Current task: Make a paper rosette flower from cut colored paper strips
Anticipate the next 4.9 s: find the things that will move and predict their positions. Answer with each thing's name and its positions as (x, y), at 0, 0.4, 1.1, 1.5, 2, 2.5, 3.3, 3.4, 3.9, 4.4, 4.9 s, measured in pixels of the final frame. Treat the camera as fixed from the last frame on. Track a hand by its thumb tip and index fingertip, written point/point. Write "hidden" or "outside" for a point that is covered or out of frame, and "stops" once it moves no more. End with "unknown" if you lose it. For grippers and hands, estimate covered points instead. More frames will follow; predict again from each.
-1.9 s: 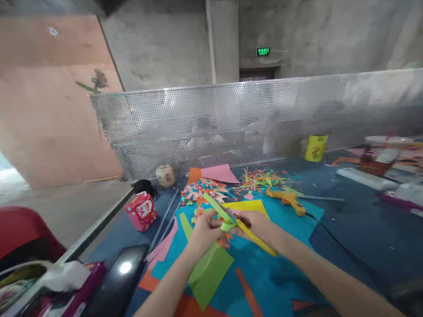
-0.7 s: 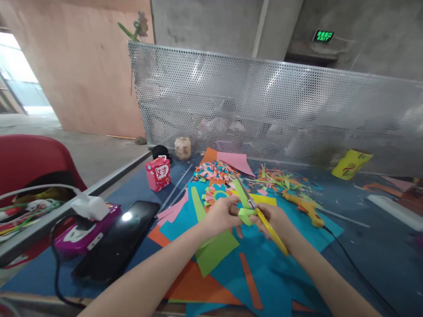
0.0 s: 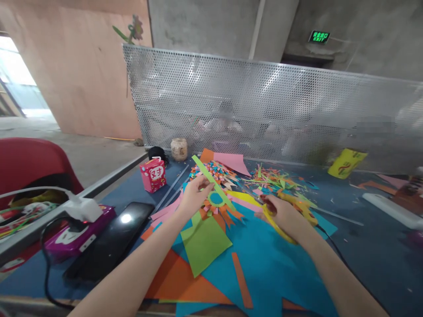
red and yellow scissors: (264, 209) (257, 215) (255, 226) (256, 226) (254, 227) (254, 227) (254, 225) (258, 223) (264, 215) stops
long green paper strip: (210, 179) (222, 196) (231, 195) (231, 195) (229, 197) (229, 198) (221, 188) (218, 185) (232, 187) (234, 196) (213, 209)
left hand: (215, 184)/(214, 186) (222, 190)/(223, 193) (232, 197)/(232, 195) (232, 197)/(232, 196) (232, 197)/(232, 196) (231, 195)/(231, 195) (223, 187)/(221, 185) (220, 184)/(216, 181) (230, 196)/(220, 185) (231, 202)/(224, 191) (217, 200)/(219, 199)
right hand: (258, 210)/(261, 204) (248, 224)/(253, 209) (245, 235)/(257, 230) (246, 234)/(256, 230) (246, 237)/(253, 231) (245, 240)/(255, 232) (248, 234)/(260, 231) (250, 233)/(259, 227) (252, 222)/(260, 219) (252, 223)/(265, 225) (256, 219)/(271, 224)

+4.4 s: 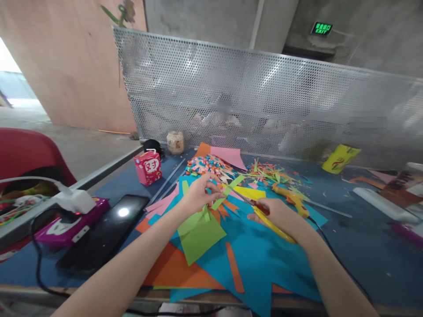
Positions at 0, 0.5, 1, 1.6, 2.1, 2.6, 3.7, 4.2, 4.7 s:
red and yellow scissors: (257, 207) (259, 206) (260, 195) (266, 184) (263, 185) (252, 193) (252, 201) stops
long green paper strip: (228, 189) (208, 202) hidden hidden hidden (203, 209) hidden hidden (199, 193)
orange paper strip: (235, 267) (235, 267) (235, 267) (235, 267) (235, 267) (235, 267) (235, 267) (235, 268) (237, 239)
left hand: (226, 195)/(219, 185) (212, 193)/(214, 192) (225, 197)/(237, 183) (238, 166)/(244, 159) (243, 159)/(242, 154) (211, 217)/(212, 199) (200, 194)/(202, 194) (197, 193)/(196, 194) (199, 192)/(201, 192)
right hand: (245, 215)/(258, 217) (249, 211)/(264, 216) (253, 197)/(263, 205) (266, 182)/(271, 189) (266, 183)/(271, 190) (255, 195)/(263, 196) (239, 210)/(234, 211) (232, 257)/(221, 206) (251, 197)/(246, 193)

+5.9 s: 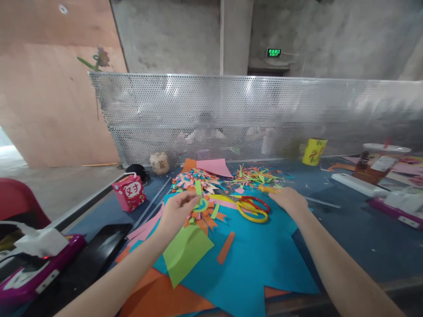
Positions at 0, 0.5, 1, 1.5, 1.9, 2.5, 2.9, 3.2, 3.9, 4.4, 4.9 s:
yellow hot glue gun: (275, 191) (234, 192) (231, 195) (231, 196) (232, 195) (231, 195) (230, 196) (232, 194) (272, 195) (273, 199) (273, 199)
long green paper strip: (198, 190) (192, 200) (197, 202) (197, 203) (197, 202) (197, 202) (196, 202) (195, 201) (190, 198) (198, 203) (217, 191)
left hand: (201, 198)/(200, 200) (199, 204)/(197, 208) (201, 204)/(201, 209) (201, 204)/(201, 209) (200, 204)/(200, 209) (201, 203)/(201, 208) (200, 203)/(200, 208) (200, 203)/(201, 207) (193, 197)/(193, 202) (197, 207)/(200, 209) (183, 201)/(177, 203)
right hand: (269, 191)/(278, 194) (236, 203)/(246, 197) (235, 207)/(242, 203) (236, 207)/(243, 204) (236, 204)/(244, 202) (236, 206)/(244, 203) (235, 206)/(243, 204) (237, 204)/(245, 201) (272, 194)/(285, 192) (206, 206)/(202, 196) (220, 192)/(222, 194)

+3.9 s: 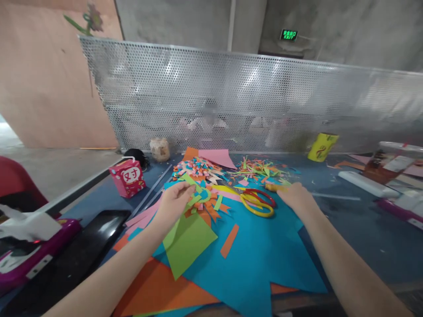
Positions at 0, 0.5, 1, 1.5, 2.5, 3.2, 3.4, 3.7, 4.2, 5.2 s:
yellow hot glue gun: (278, 188) (290, 193) stops
multicolored paper rosette: (202, 195) (202, 195) (202, 195) (206, 194) (207, 179) (199, 182) (200, 183) (200, 182) (207, 190) (205, 186)
long green paper strip: (194, 187) (202, 193) (223, 181) (222, 186) (223, 189) (231, 185) (236, 182) (256, 163) (238, 194) (231, 180)
left hand: (197, 186)/(196, 191) (201, 197)/(205, 199) (186, 189)/(179, 191) (192, 191)/(185, 196) (187, 176)/(179, 166) (194, 184)/(187, 180) (195, 185)/(187, 183) (193, 189)/(192, 184) (197, 205)/(198, 201) (195, 195)/(192, 190)
right hand: (278, 188)/(292, 186) (212, 196)/(207, 186) (226, 182)/(228, 185) (226, 183)/(228, 187) (226, 187)/(225, 185) (234, 183)/(230, 182) (238, 178)/(233, 178) (255, 163)/(256, 167) (240, 193)/(239, 191) (234, 191)/(233, 179)

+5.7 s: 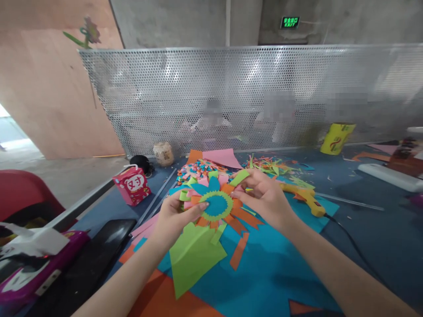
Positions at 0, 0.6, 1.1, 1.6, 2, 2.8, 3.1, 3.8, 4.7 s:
multicolored paper rosette: (215, 205) (215, 204) (211, 197) (210, 202) (210, 204) (207, 203) (213, 199) (220, 207) (213, 193)
long green paper strip: (240, 178) (241, 181) (243, 208) (249, 212) (249, 209) (238, 202) (237, 185) (240, 178) (235, 227)
left hand: (205, 205)/(195, 209) (205, 206)/(197, 205) (200, 205)/(199, 199) (200, 220)/(201, 213) (202, 218)/(203, 213) (196, 208)/(200, 204) (201, 205)/(198, 200) (210, 208)/(200, 211) (201, 197)/(195, 185)
right hand: (234, 192)/(234, 182) (235, 194)/(234, 181) (234, 199)/(235, 182) (238, 209)/(236, 188) (235, 209)/(229, 201) (237, 200)/(230, 191) (239, 189)/(240, 180) (231, 192)/(235, 181) (238, 220)/(224, 222)

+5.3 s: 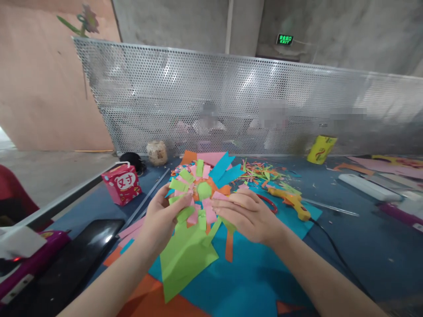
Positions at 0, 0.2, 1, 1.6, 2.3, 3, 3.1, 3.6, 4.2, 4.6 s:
yellow hot glue gun: (291, 199) (291, 199) (283, 190) (249, 185) (245, 186) (248, 184) (248, 184) (249, 185) (281, 193) (285, 202)
multicolored paper rosette: (204, 191) (195, 184) (200, 189) (199, 191) stops
long green paper strip: (226, 221) (215, 203) (220, 208) (221, 208) (219, 210) (220, 207) (220, 207) (217, 205) (216, 200) (217, 199)
left hand: (193, 194)/(184, 185) (186, 190)/(176, 186) (192, 193)/(181, 184) (194, 194)/(183, 187) (193, 194)/(182, 185) (192, 194)/(182, 185) (191, 194)/(182, 185) (191, 192)/(180, 185) (188, 194)/(182, 192) (188, 196)/(186, 195)
right hand: (227, 216)/(213, 215) (234, 206)/(221, 204) (282, 193)/(287, 197) (252, 201)/(259, 186) (252, 201)/(255, 188) (255, 200)/(257, 187) (255, 200)/(257, 187) (256, 200)/(259, 187) (280, 189)/(288, 186) (225, 248)/(216, 242)

